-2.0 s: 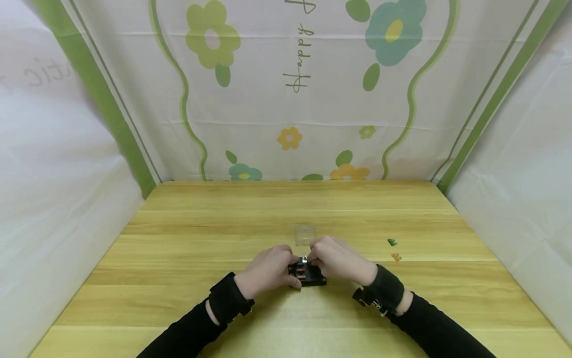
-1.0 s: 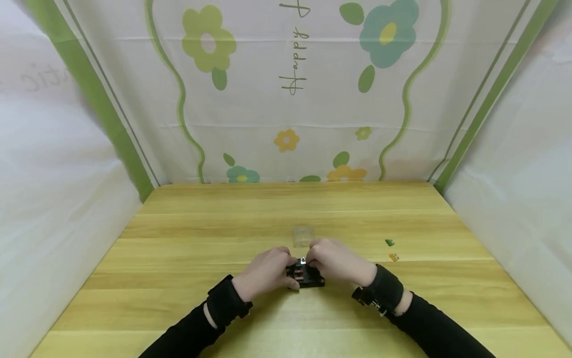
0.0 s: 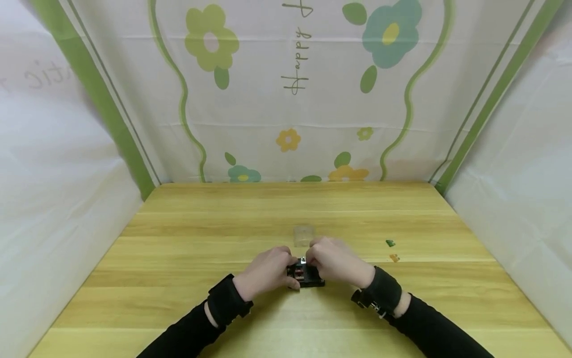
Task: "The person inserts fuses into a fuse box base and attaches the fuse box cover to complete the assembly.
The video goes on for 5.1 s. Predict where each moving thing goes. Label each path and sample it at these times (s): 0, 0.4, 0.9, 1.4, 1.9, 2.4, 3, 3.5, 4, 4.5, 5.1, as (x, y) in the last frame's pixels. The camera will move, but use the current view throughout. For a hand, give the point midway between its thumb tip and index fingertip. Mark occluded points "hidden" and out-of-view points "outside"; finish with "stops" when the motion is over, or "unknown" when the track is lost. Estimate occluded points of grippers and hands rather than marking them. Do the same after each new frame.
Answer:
right hand: (313, 267) (312, 267) (312, 267) (311, 268) (314, 267) (312, 267) (311, 267) (314, 261) (317, 256) (322, 250) (342, 242)

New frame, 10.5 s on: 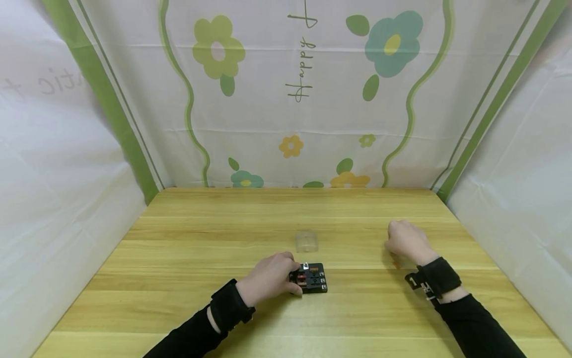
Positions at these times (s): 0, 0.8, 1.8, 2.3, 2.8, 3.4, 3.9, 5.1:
green blade fuse: hidden hidden (378, 236) (374, 236) (368, 237) (360, 241) (350, 246) (340, 249)
right hand: (399, 245) (394, 235) (381, 237) (377, 237) (370, 238) (360, 242) (350, 248) (340, 253)

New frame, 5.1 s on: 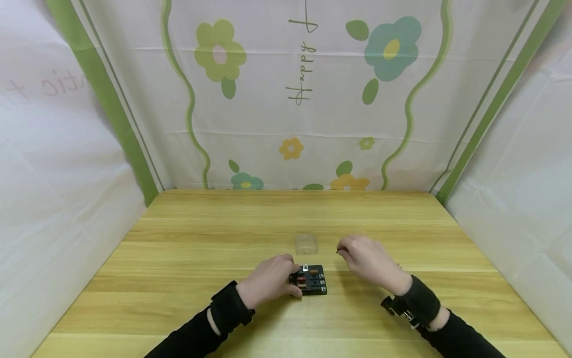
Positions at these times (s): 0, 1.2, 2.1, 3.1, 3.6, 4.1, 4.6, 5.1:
green blade fuse: (340, 251) (329, 258) (316, 267) hidden hidden hidden hidden hidden
right hand: (340, 254) (329, 261) (317, 271) (314, 284) stops

